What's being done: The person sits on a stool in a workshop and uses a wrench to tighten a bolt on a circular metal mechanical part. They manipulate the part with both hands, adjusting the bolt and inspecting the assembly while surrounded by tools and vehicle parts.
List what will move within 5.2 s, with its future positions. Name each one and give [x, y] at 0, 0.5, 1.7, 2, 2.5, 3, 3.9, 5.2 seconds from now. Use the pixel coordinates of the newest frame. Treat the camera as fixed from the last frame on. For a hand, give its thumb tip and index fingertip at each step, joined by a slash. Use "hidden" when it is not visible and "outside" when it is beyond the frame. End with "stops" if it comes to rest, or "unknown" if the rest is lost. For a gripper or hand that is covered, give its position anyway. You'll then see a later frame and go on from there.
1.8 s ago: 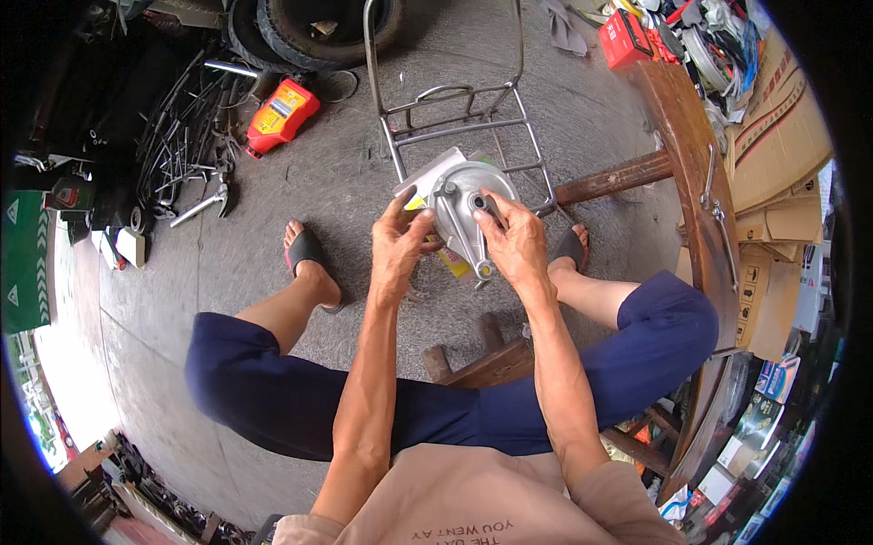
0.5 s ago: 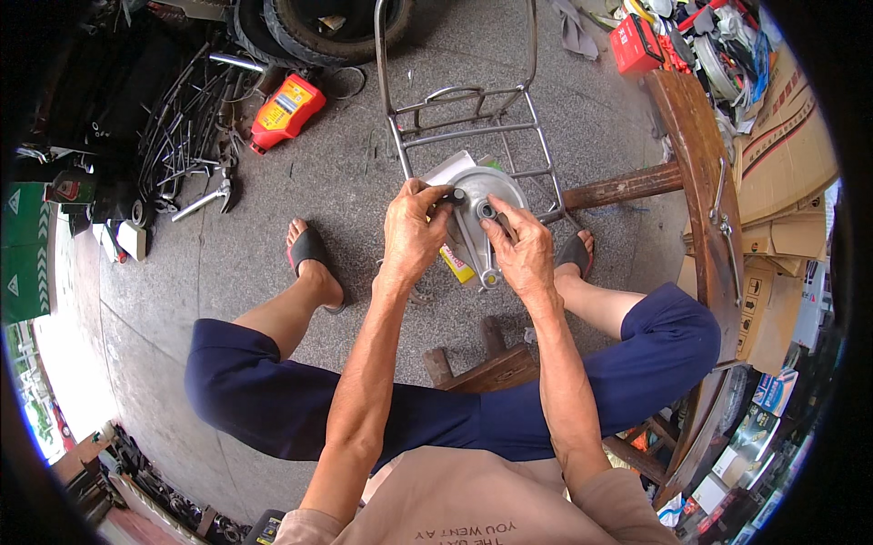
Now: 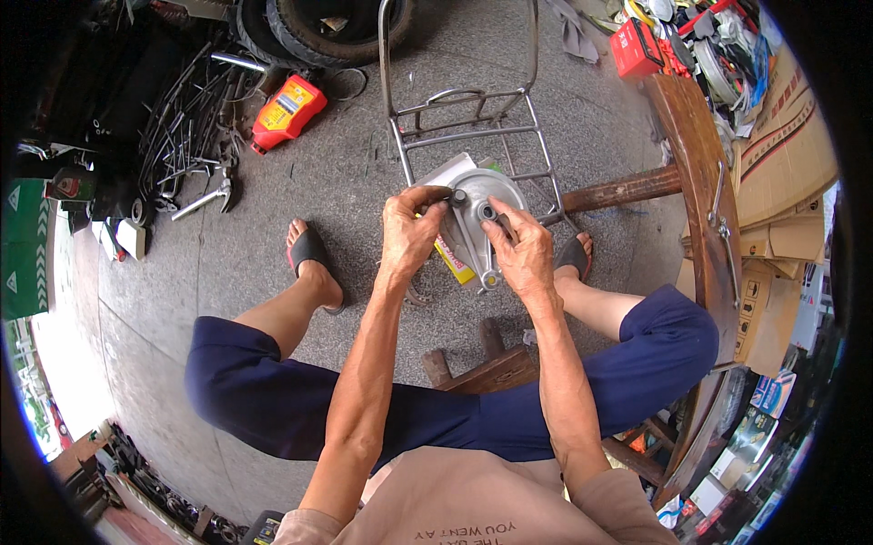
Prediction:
left hand: [442, 207]/[446, 192] [444, 203]/[447, 192] [448, 199]/[455, 190] [455, 206]/[453, 189] [464, 204]/[454, 185] [467, 202]/[458, 186] [464, 206]/[454, 179] [392, 264]/[384, 274]

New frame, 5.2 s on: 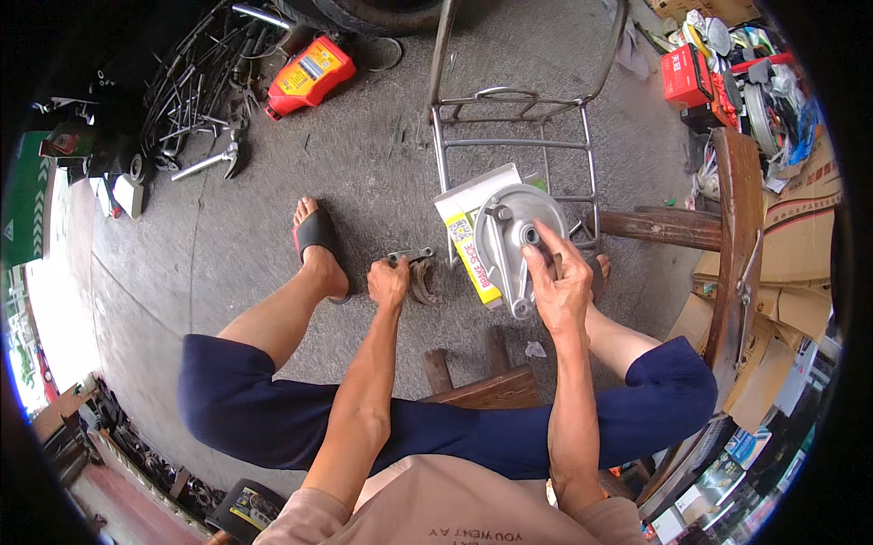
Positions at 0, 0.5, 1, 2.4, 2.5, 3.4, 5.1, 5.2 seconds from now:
short metal brake lever arm: [409, 255] [407, 251] [375, 147] [496, 241] [495, 241] [496, 237] [485, 239] [484, 239]
left hand: [403, 256]/[393, 265] [394, 239]/[392, 252] [342, 168]/[358, 144] [490, 225]/[492, 233] [490, 225]/[492, 232] [490, 226]/[485, 226] [483, 221]/[473, 211] [482, 221]/[472, 212]

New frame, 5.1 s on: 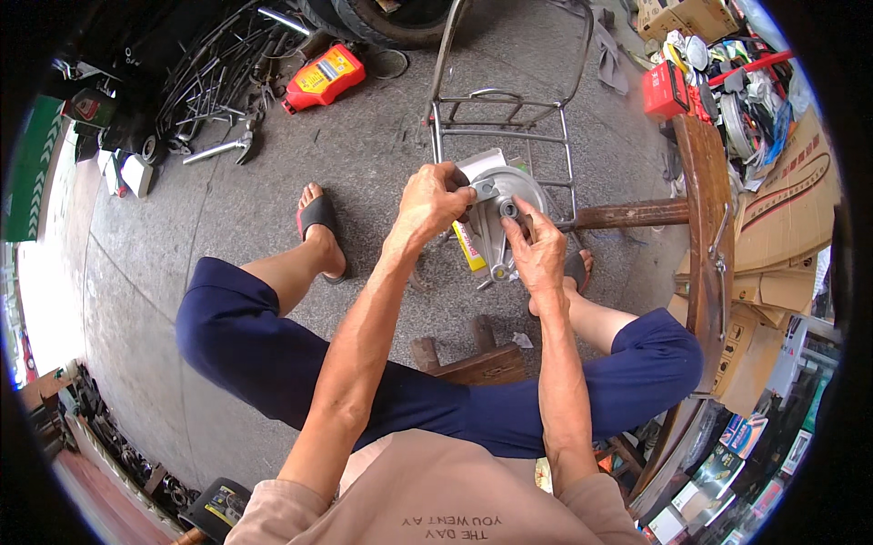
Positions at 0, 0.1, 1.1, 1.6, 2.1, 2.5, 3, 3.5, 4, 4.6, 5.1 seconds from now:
short metal brake lever arm: [475, 193] [474, 193] [471, 195] [461, 192] [466, 189] [464, 189] [469, 177] [471, 177] [462, 190] stops
left hand: [473, 192]/[464, 188] [472, 193]/[464, 189] [464, 197]/[460, 191] [466, 187]/[466, 187] [481, 188]/[483, 190] [474, 183]/[478, 184] [457, 160]/[466, 167] [459, 174]/[462, 176] [478, 188]/[468, 184] stops
right hand: [505, 220]/[516, 198] [506, 220]/[516, 198] [482, 207]/[489, 182] [492, 196]/[498, 170] [492, 194]/[500, 172] [492, 197]/[497, 170] [501, 193]/[500, 168] [500, 191]/[499, 167] [496, 201]/[494, 173] stops

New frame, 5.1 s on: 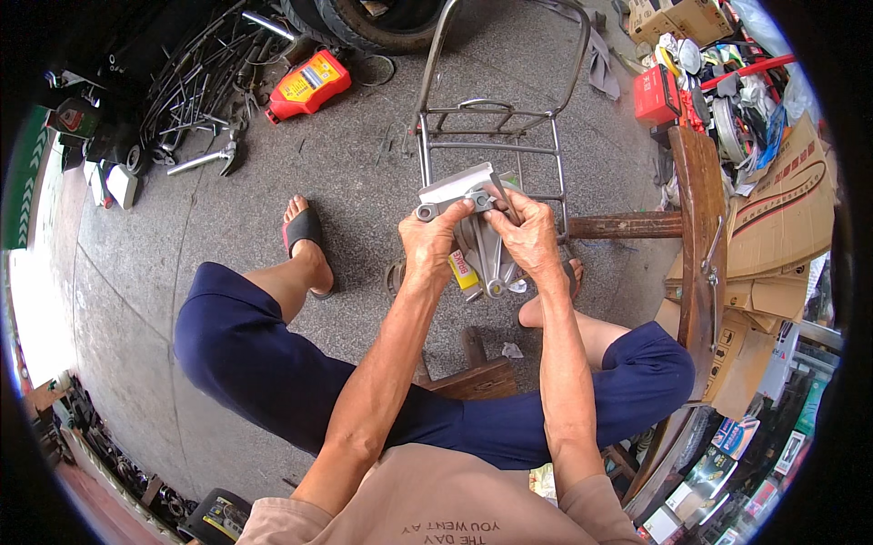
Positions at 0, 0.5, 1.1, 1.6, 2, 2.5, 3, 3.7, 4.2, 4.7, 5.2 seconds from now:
T-handle socket wrench: hidden hidden hidden hidden hidden hidden hidden [515, 301] [610, 292] [546, 258] [528, 239]
right hand: [486, 214]/[487, 186] [485, 219]/[486, 190] [487, 218]/[486, 190] [489, 215]/[487, 186] [623, 243]/[590, 237] [487, 284]/[470, 292] [471, 293]/[475, 294] [524, 271]/[520, 280] [556, 343]/[544, 354] [549, 341]/[530, 341] [539, 321]/[531, 320]

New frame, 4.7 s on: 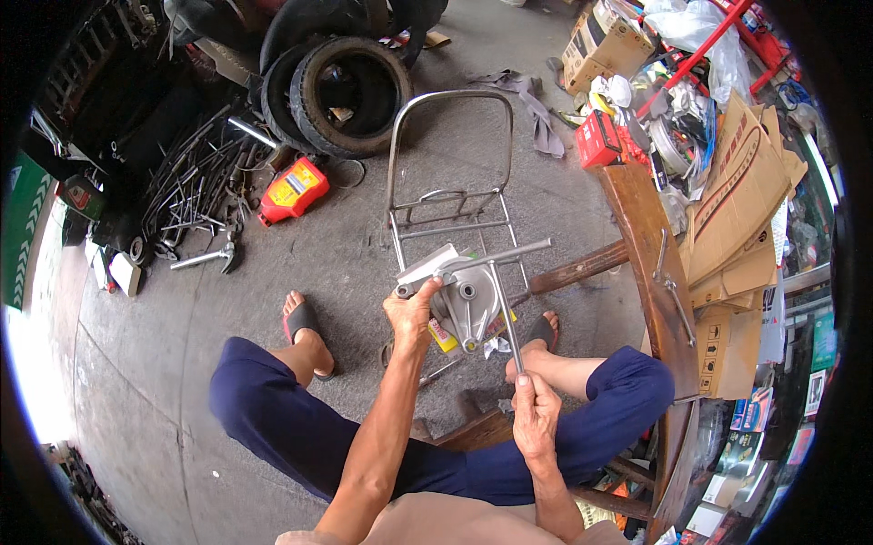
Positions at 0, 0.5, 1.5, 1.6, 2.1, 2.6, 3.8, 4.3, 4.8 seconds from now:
T-handle socket wrench: [505, 311] [487, 299] [497, 313] [495, 309] [482, 310] [487, 306] [498, 316] [490, 306] [484, 316]
right hand: [522, 376]/[507, 382] [509, 361]/[504, 364] [517, 376]/[511, 381] [516, 370]/[507, 377] [508, 368]/[502, 374] [508, 367]/[502, 374] [516, 380]/[511, 382] [510, 363]/[504, 368] [505, 370]/[499, 377]

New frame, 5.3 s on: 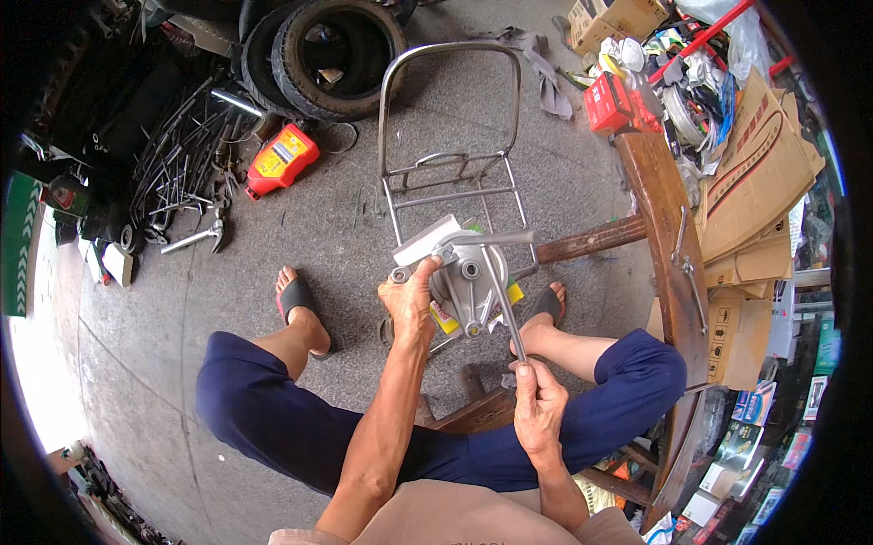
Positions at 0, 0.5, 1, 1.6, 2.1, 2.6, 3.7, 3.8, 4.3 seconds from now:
short metal brake lever arm: [421, 266] [423, 265] [423, 266] [423, 266] [423, 267] [424, 266] [424, 293] stops
T-handle socket wrench: [502, 294] [490, 289] [505, 292] [509, 292] [492, 294] [492, 291] [508, 312] [510, 313] [511, 320]
left hand: [435, 262]/[428, 257] [435, 262]/[428, 258] [438, 262]/[430, 256] [436, 262]/[427, 256] [438, 260]/[429, 256] [432, 259]/[421, 256] [439, 282]/[424, 278] stops
right hand: [521, 364]/[513, 366] [513, 355]/[506, 360] [523, 360]/[514, 365] [524, 361]/[517, 365] [512, 356]/[508, 361] [512, 355]/[507, 359] [520, 376]/[512, 378] [523, 377]/[514, 380] [522, 388]/[513, 392]

